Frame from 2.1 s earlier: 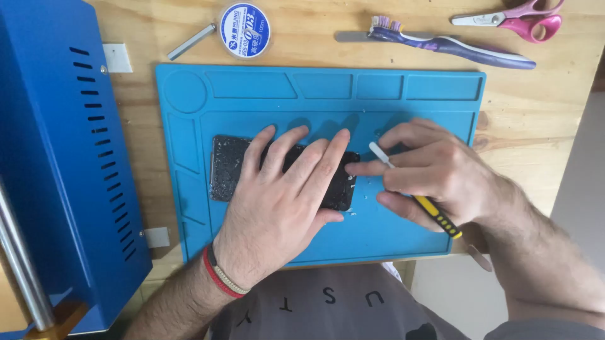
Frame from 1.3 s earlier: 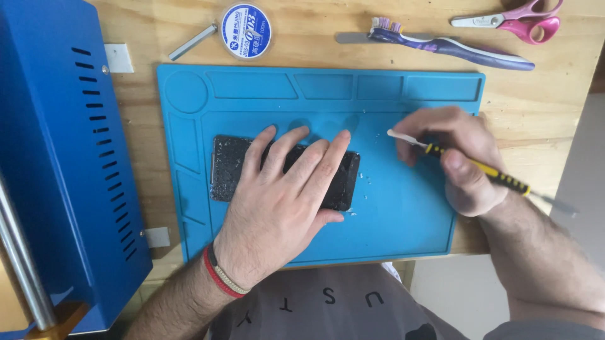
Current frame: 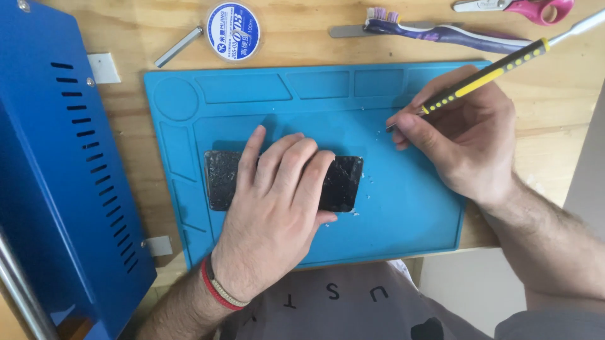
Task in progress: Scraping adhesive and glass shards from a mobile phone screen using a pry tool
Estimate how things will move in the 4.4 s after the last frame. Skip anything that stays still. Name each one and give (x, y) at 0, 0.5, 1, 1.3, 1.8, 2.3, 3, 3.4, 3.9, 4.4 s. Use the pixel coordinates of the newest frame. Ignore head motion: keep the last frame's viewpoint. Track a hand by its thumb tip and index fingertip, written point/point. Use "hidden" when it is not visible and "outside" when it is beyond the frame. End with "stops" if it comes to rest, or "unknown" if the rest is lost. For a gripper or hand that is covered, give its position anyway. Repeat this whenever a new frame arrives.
yellow and black pry tool: (484, 77) (407, 151) (401, 155) (429, 131) (402, 158) (400, 157) (400, 155) (390, 168) (392, 164) (393, 161)
right hand: (398, 120)/(417, 106) (355, 174)/(367, 166) (351, 180)/(357, 171) (371, 165)/(378, 155) (358, 190)/(368, 183) (357, 187)/(368, 184) (358, 183)/(367, 183) (351, 201)/(362, 193) (351, 191)/(360, 187) (350, 187)/(360, 186)

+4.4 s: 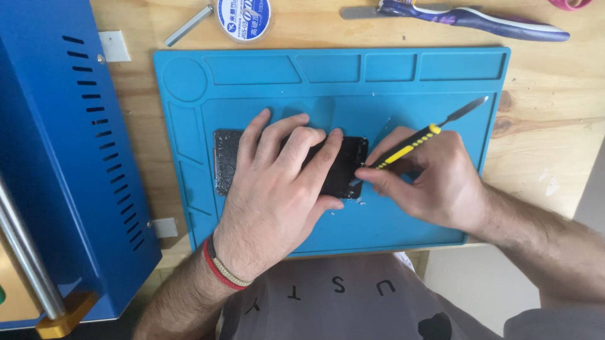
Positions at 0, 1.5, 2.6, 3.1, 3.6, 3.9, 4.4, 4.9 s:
yellow and black pry tool: (405, 148) (402, 150) (449, 108) (440, 112) (445, 108) (432, 113) (425, 120) (415, 122)
right hand: (359, 174)/(370, 173) (358, 177)/(372, 177) (387, 136)/(391, 123) (376, 131)/(389, 130) (380, 127)/(391, 130) (374, 135)/(386, 149) (368, 146)/(384, 155) (367, 151)/(379, 153)

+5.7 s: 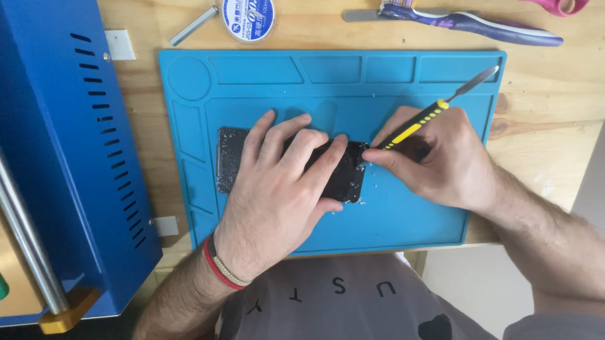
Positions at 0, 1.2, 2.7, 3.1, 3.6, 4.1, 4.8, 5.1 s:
yellow and black pry tool: (412, 127) (414, 126) (416, 128) (458, 105) (385, 165) (409, 150) (419, 224) (449, 225)
right hand: (365, 157)/(375, 155) (366, 153)/(378, 155) (365, 156)/(373, 155) (392, 119)/(393, 117) (350, 188)/(373, 139) (375, 125)/(400, 132) (366, 241)/(410, 205) (410, 227)/(394, 192)

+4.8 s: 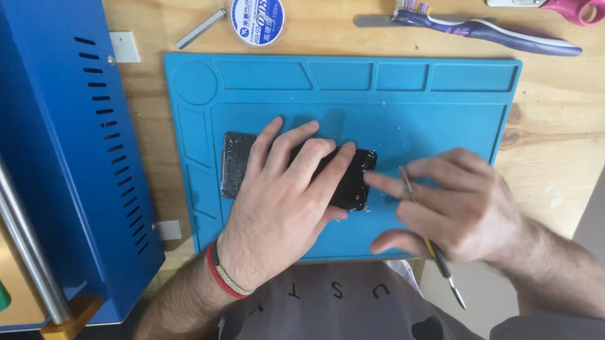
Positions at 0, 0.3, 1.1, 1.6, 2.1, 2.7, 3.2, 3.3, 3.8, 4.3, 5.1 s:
black phone with cracked screen: (298, 172) (297, 173) (300, 178) (297, 190) (291, 204) (309, 188) stops
yellow and black pry tool: (428, 238) (460, 241) (488, 173) (492, 159) (484, 174) (411, 257) (407, 251) (408, 255) (405, 250) (406, 245) (407, 237)
left hand: (340, 217)/(349, 148) (339, 222)/(348, 149) (343, 232)/(329, 150) (340, 240)/(337, 148) (316, 252)/(323, 179) (346, 227)/(350, 160) (357, 216)/(353, 156) stops
right hand: (373, 253)/(418, 218) (420, 243)/(402, 203) (443, 135)/(450, 128) (441, 124)/(458, 111) (421, 157)/(426, 142) (391, 217)/(379, 213) (380, 203)/(375, 195) (380, 207)/(375, 200) (380, 204)/(375, 195) (384, 197)/(375, 189) (383, 186)/(378, 179)

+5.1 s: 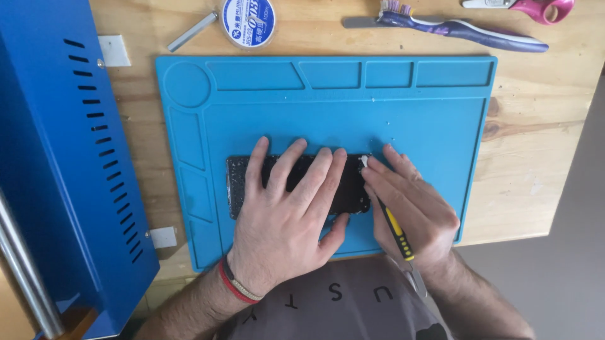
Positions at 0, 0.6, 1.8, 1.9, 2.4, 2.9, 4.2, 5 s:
yellow and black pry tool: (395, 229) (397, 232) (396, 225) (401, 237) (398, 227) (397, 220) (402, 237) (406, 238)
right hand: (370, 182)/(364, 174) (373, 186)/(365, 180) (370, 180)/(364, 173) (372, 191)/(366, 186) (372, 180)/(366, 175) (374, 173)/(367, 167) (373, 197)/(374, 197) (376, 201)/(377, 198)

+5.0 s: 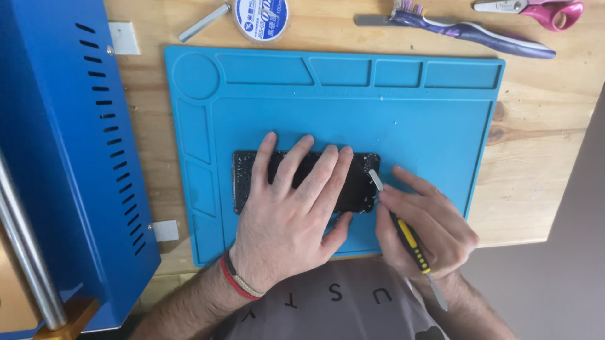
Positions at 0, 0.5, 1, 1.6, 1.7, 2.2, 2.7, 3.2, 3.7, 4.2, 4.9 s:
yellow and black pry tool: (410, 240) (406, 238) (399, 230) (404, 241) (399, 226) (400, 227) (403, 231) (402, 235) (403, 232) (415, 232) (405, 230)
right hand: (381, 202)/(383, 198) (378, 199)/(379, 197) (374, 193)/(375, 191) (376, 204)/(378, 202) (377, 190)/(375, 188) (376, 191)/(376, 191) (380, 192)/(377, 196) (380, 197)/(376, 199) (381, 193)/(375, 195) (381, 189)/(387, 190) (379, 191)/(375, 188)

